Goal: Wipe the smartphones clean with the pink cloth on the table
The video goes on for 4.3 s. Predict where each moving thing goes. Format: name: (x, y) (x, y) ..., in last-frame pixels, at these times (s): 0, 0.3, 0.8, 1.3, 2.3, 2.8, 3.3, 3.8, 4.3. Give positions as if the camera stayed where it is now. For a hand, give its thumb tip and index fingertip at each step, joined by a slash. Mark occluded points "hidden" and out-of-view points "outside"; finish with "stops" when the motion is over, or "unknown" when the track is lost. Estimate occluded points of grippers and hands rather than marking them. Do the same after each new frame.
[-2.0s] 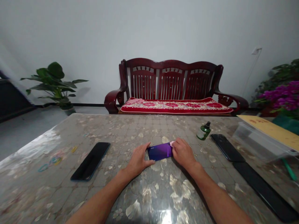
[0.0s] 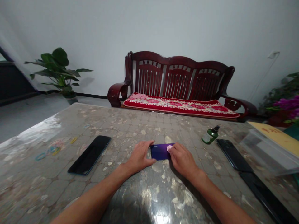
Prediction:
small pink cloth: (169, 148) (165, 152) (168, 153) (167, 150) (163, 149) (162, 150) (160, 151) (160, 150) (170, 149)
right hand: (172, 152)/(169, 154) (168, 156)/(164, 156) (170, 157)/(167, 158) (170, 154)/(166, 155) (167, 154)/(164, 155) (167, 156)/(163, 157) (165, 157)/(161, 158) (165, 155)/(158, 154) (175, 153)/(171, 153)

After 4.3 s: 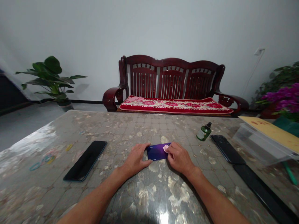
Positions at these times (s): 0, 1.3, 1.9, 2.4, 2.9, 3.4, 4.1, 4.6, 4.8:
purple-backed smartphone: (159, 152) (164, 151) (164, 151) (164, 150) (164, 150) (165, 148) (161, 141) (157, 142) (158, 143)
small pink cloth: (166, 148) (175, 143) (175, 143) (175, 143) (176, 142) (176, 141) stops
left hand: (149, 160)/(151, 145) (152, 159)/(160, 150) (152, 156)/(160, 149) (149, 158)/(161, 149) (151, 157)/(159, 149) (152, 155)/(157, 150) (149, 140)/(150, 142) (147, 137)/(147, 142) (149, 139)/(149, 140)
right hand: (171, 152)/(166, 153) (178, 143)/(174, 146) (177, 143)/(176, 148) (176, 141)/(175, 146) (176, 140)/(174, 143) (176, 139)/(174, 142) (178, 138)/(175, 138) stops

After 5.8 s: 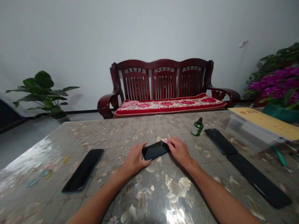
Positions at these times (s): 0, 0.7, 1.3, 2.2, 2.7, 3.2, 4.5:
small pink cloth: (166, 141) (164, 143) (161, 143) (162, 142) (163, 145) (165, 146) (157, 146)
right hand: (168, 142)/(165, 143) (167, 145)/(163, 146) (164, 145)/(161, 146) (165, 145)/(162, 145) (166, 147)/(163, 148) (168, 149)/(165, 149) (161, 148)/(157, 150)

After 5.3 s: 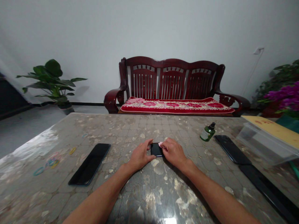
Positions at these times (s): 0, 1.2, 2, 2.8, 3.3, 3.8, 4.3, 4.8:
purple-backed smartphone: (163, 149) (163, 149) (165, 152) (171, 154) stops
small pink cloth: (160, 144) (166, 145) (177, 136) (171, 136) (168, 141) (166, 140) (164, 139) (168, 142)
left hand: (153, 157)/(153, 140) (153, 157)/(152, 139) (161, 168)/(156, 153) (166, 169)/(166, 167) stops
right hand: (165, 146)/(161, 147) (170, 147)/(165, 148) (178, 135)/(176, 136) (172, 137)/(171, 137) (170, 142)/(167, 143) (168, 141)/(165, 142) (167, 140)/(164, 142) (171, 143)/(167, 144)

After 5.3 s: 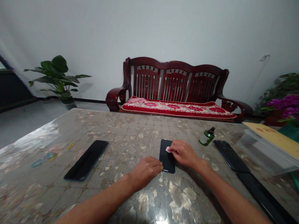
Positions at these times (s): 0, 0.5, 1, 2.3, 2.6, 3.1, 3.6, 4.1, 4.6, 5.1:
small pink cloth: (168, 149) (170, 151) (168, 149) (163, 159) (166, 154) (167, 152) (165, 156) (166, 157) (164, 162) (163, 164)
right hand: (173, 150)/(168, 152) (174, 152)/(170, 154) (173, 150)/(168, 152) (169, 160)/(163, 162) (171, 156)/(167, 158) (172, 153)/(168, 154) (171, 159)/(167, 160) (170, 158)/(166, 160) (169, 164)/(165, 166) (169, 166)/(165, 169)

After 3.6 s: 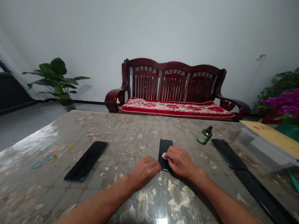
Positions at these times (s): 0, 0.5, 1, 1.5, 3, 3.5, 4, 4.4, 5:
purple-backed smartphone: (166, 155) (166, 155) (166, 155) (166, 155) (167, 155) (167, 155) (168, 154) (165, 146) (157, 150)
small pink cloth: (164, 156) (165, 156) (163, 161) (162, 163) (173, 146) (182, 145) (182, 146) (182, 145) (181, 143)
left hand: (160, 170)/(159, 172) (161, 170)/(159, 172) (161, 169)/(158, 172) (161, 169)/(158, 171) (162, 170)/(161, 171) (159, 173)/(166, 150) (165, 178)/(175, 148) (170, 164)/(166, 139) (146, 159)/(150, 139)
right hand: (170, 158)/(166, 159) (169, 157)/(165, 159) (168, 163)/(164, 165) (168, 165)/(164, 168) (175, 147)/(173, 148) (183, 144)/(181, 143) (183, 144)/(181, 143) (183, 143)/(181, 142) (181, 141)/(179, 141)

